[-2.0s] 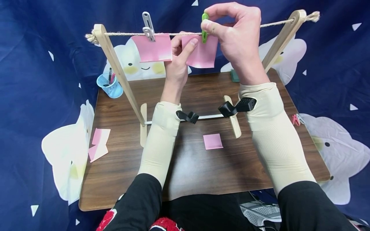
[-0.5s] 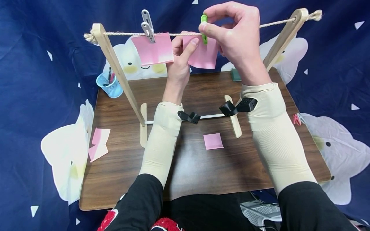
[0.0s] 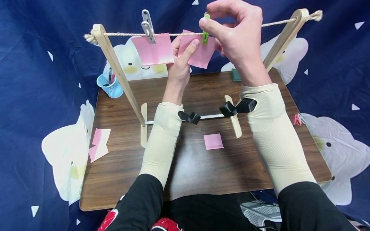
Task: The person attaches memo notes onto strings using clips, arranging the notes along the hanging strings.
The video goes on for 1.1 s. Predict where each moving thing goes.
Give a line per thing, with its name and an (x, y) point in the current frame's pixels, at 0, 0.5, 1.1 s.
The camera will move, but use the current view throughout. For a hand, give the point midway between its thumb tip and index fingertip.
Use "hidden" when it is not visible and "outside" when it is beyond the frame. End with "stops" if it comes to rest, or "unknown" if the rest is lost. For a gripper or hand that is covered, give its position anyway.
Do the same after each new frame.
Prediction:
left hand: (202, 41) (202, 45) (199, 56)
right hand: (209, 16) (213, 9) (223, 5)

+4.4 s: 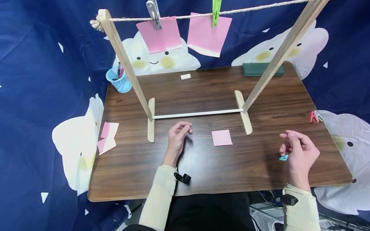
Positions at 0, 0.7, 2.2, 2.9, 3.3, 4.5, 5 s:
left hand: (195, 126) (214, 130) (219, 133) (220, 133) (219, 133) (224, 132) (223, 134)
right hand: (292, 131) (304, 142) (305, 145) (305, 145) (304, 145) (301, 146) (300, 146)

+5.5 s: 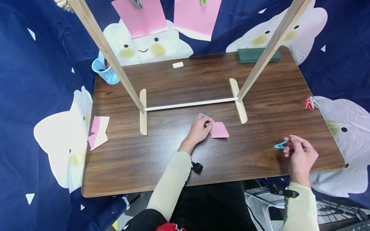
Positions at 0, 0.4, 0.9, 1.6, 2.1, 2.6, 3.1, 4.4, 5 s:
pink memo note: (219, 130) (216, 130) (211, 123) (212, 113) (215, 104) (215, 103) (216, 99) (231, 68) (236, 62)
blue clothespin: (280, 146) (280, 146) (280, 146) (280, 146) (280, 146) (280, 146) (279, 147) (284, 149) (291, 125)
left hand: (216, 123) (216, 124) (214, 118) (214, 107) (217, 97) (217, 96) (219, 91) (233, 58) (239, 50)
right hand: (294, 136) (294, 136) (301, 138) (299, 144) (299, 144) (295, 143) (294, 141) (294, 140) (295, 119)

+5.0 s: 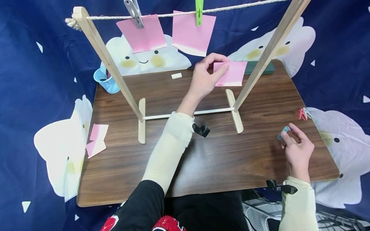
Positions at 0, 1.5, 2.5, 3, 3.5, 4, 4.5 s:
pink memo note: (230, 74) (237, 58) (238, 47) (239, 41) (239, 38) (240, 35) (241, 33)
blue clothespin: (283, 133) (297, 56) (281, 16) outside outside outside outside
left hand: (233, 64) (239, 47) (242, 34) (243, 27) (242, 24) (243, 22) (244, 18)
right hand: (289, 128) (309, 47) outside outside outside outside outside

